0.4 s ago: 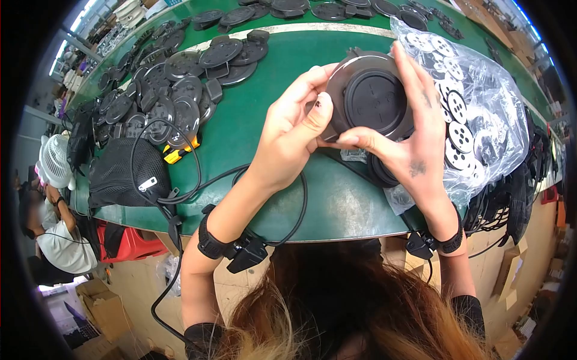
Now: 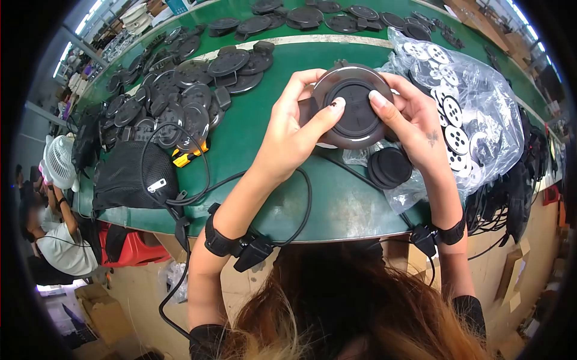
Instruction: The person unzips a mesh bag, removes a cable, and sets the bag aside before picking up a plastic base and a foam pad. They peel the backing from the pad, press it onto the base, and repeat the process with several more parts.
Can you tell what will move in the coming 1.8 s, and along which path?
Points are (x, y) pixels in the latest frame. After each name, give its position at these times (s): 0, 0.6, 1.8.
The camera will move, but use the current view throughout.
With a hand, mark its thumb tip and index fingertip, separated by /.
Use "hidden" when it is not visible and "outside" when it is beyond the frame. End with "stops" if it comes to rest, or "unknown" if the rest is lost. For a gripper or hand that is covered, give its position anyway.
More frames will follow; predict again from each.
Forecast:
round dark plastic base with foam pad: (351, 106) (353, 16) (353, 16)
left hand: (341, 105)/(334, 80) (315, 136)/(296, 108) (313, 141)/(300, 118)
right hand: (373, 96)/(365, 81) (357, 34)/(363, 39) (275, 21)/outside

